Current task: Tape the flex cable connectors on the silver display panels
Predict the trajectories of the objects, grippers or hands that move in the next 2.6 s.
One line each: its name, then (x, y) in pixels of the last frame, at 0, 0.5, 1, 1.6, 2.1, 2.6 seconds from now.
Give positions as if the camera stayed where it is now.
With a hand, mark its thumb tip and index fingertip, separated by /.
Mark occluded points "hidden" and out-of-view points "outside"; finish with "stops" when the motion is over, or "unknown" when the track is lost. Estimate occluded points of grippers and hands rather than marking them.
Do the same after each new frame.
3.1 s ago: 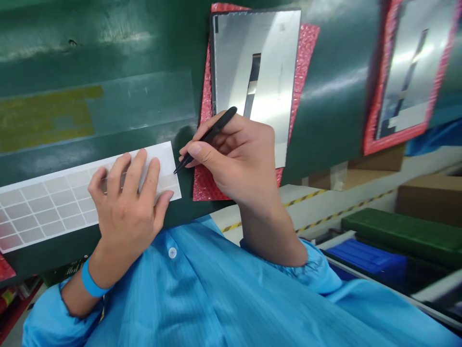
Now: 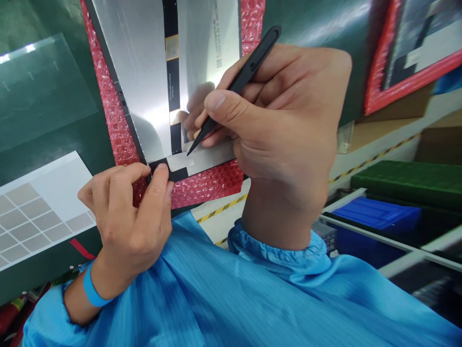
black tweezers: (234, 90) (235, 88) (244, 86) (276, 73) (276, 80) (252, 92)
silver display panel on red bubble wrap: (173, 66) (174, 65) (173, 65) (173, 63) (166, 62) (163, 78)
left hand: (162, 187)/(172, 171) (161, 184)/(179, 166) (160, 186)/(174, 165) (160, 187)/(171, 165) (172, 193)/(169, 156) (171, 186)/(165, 155)
right hand: (188, 93)/(213, 111) (188, 91)/(214, 109) (196, 85)/(216, 104) (221, 72)/(246, 97) (243, 61)/(255, 87) (230, 80)/(237, 92)

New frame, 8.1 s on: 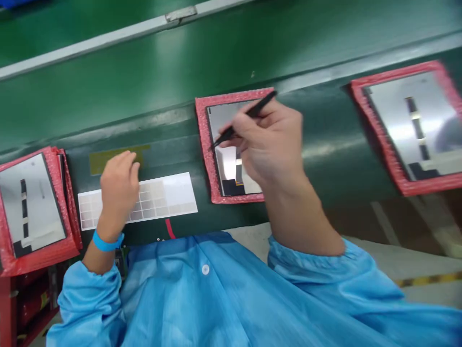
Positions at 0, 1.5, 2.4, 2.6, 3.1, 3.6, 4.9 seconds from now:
black tweezers: (244, 119) (161, 127) (280, 129) (294, 140) (295, 142) stops
silver display panel on pink bubble wrap: (238, 147) (238, 147) (238, 147) (238, 147) (254, 128) (256, 131) (260, 132)
yellow tape piece: hidden (147, 152) (242, 157) (256, 168) (262, 166) (263, 166) (258, 170)
left hand: (138, 165)/(140, 156) (146, 167)/(142, 152) (153, 163)/(151, 153) (219, 191)/(226, 186) (233, 193)/(240, 174) (236, 196)/(246, 172) (240, 198)/(250, 176)
right hand: (228, 115)/(233, 119) (145, 126)/(157, 129) (265, 122)/(270, 131) (276, 133)/(286, 141) (281, 134)/(284, 144) (274, 138)/(284, 147) (273, 138)/(284, 145)

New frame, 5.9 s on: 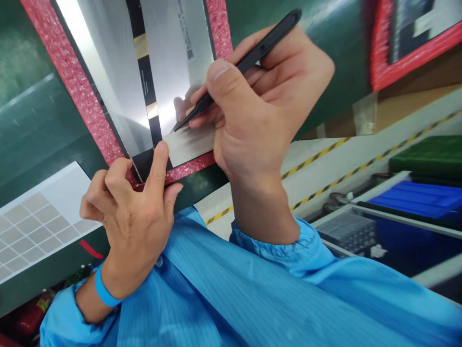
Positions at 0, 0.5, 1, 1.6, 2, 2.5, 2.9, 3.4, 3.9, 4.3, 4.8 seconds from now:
black tweezers: (237, 70) (226, 78) (89, 193) (76, 212) (77, 208) (77, 209) (74, 213) (65, 233) (222, 86) (184, 94) (182, 90)
silver display panel on pink bubble wrap: (144, 63) (140, 87) (140, 87) (140, 87) (140, 87) (140, 87) (140, 87) (140, 87) (140, 87) (135, 63) (138, 64)
gray tape piece: hidden hidden (79, 241) (79, 241) (79, 241) (79, 241) (79, 241) (72, 252) (168, 154) (156, 159) (155, 158)
left hand: (177, 182)/(165, 147) (135, 199)/(119, 166) (43, 268)/(56, 265) (96, 235)/(78, 215) (96, 234)/(79, 214) (98, 235)/(79, 213) (99, 235)/(79, 214) (102, 233)/(80, 214) (103, 225)/(88, 210) (145, 179)/(143, 158) (147, 182)/(144, 160)
right hand: (203, 61)/(226, 78) (205, 58)/(223, 74) (60, 200)/(94, 185) (51, 230)/(84, 204) (51, 229)/(85, 199) (51, 230)/(84, 201) (47, 237)/(85, 203) (41, 256)/(75, 225) (184, 85)/(212, 86) (143, 95)/(183, 95) (149, 97)/(172, 105)

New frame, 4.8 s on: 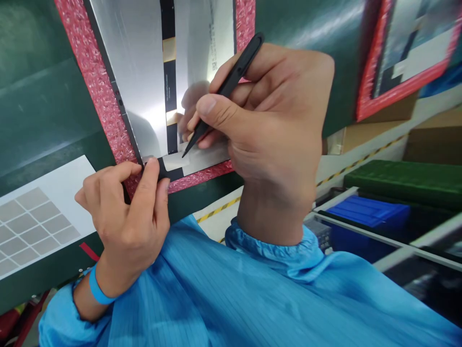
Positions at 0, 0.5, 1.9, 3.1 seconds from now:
black tweezers: (222, 94) (222, 97) (230, 92) (232, 93)
silver display panel on pink bubble wrap: (170, 60) (171, 62) (171, 55) (162, 46)
gray tape piece: (173, 161) (173, 162) (174, 160) (157, 158)
left hand: (158, 184)/(159, 162) (158, 187)/(165, 163) (163, 187)/(171, 161) (177, 189)/(171, 154)
right hand: (183, 97)/(206, 108) (178, 96)/(209, 110) (179, 96)/(215, 106) (215, 76)/(234, 80)

